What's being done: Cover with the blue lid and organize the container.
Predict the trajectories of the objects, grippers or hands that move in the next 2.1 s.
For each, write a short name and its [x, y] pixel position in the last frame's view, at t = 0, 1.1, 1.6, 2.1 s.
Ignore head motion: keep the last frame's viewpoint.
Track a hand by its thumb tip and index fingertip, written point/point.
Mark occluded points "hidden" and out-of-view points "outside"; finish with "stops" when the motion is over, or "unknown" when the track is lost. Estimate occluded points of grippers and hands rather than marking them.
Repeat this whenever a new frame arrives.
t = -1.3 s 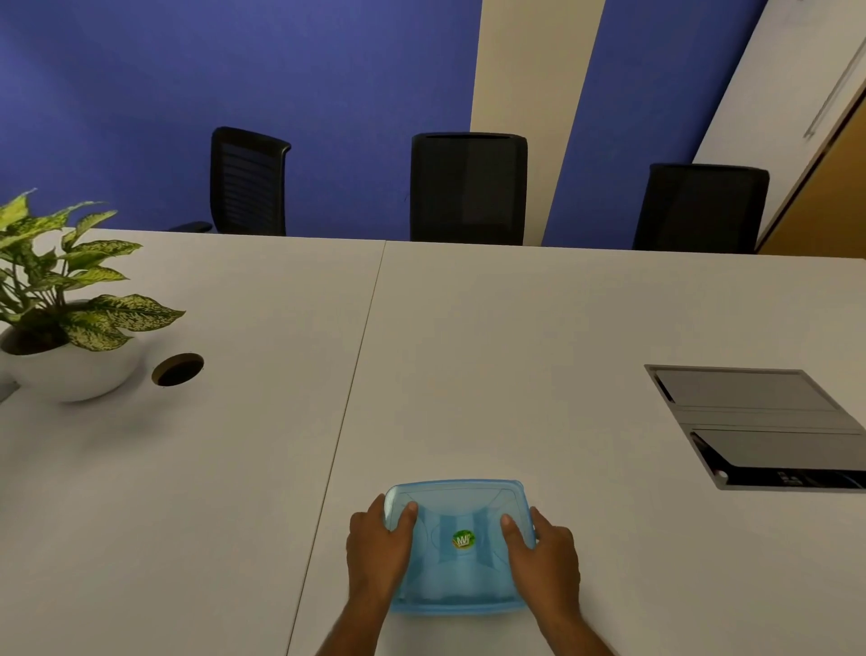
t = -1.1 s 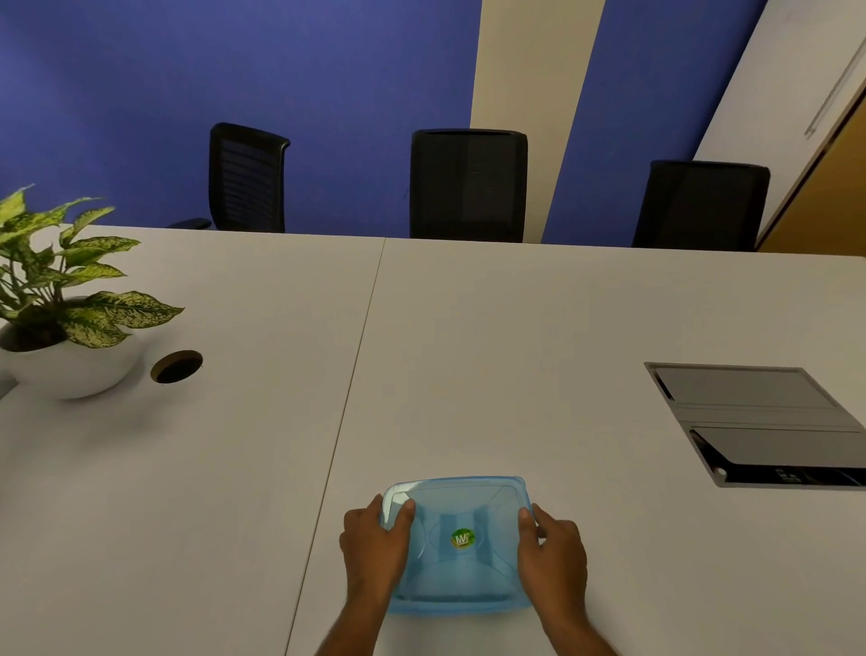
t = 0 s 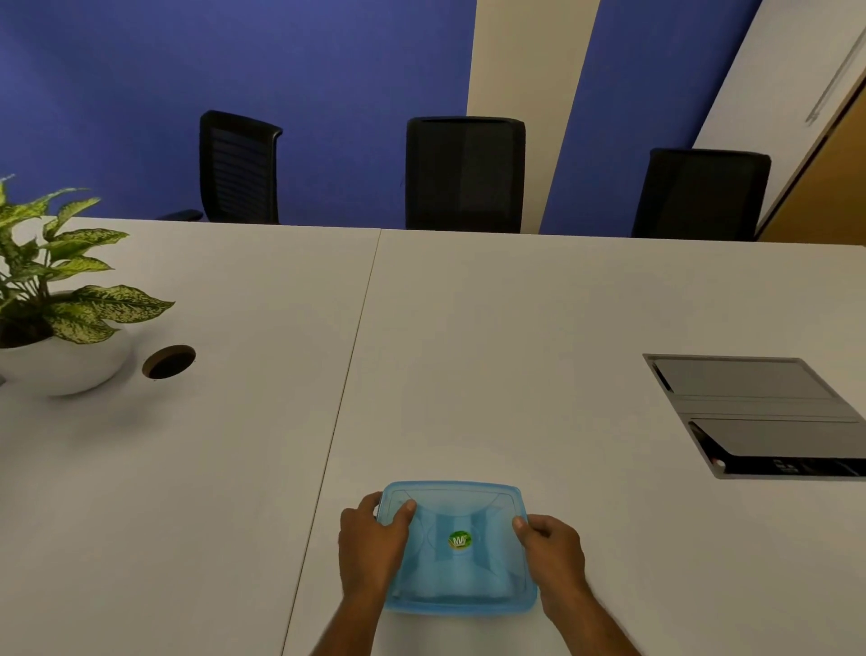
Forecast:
left hand: [409, 499]/[385, 495] [411, 570]/[377, 558] [401, 588]/[380, 565] [397, 587]/[379, 565]
right hand: [516, 523]/[516, 526] [508, 571]/[514, 537] [512, 584]/[523, 574] [512, 582]/[524, 573]

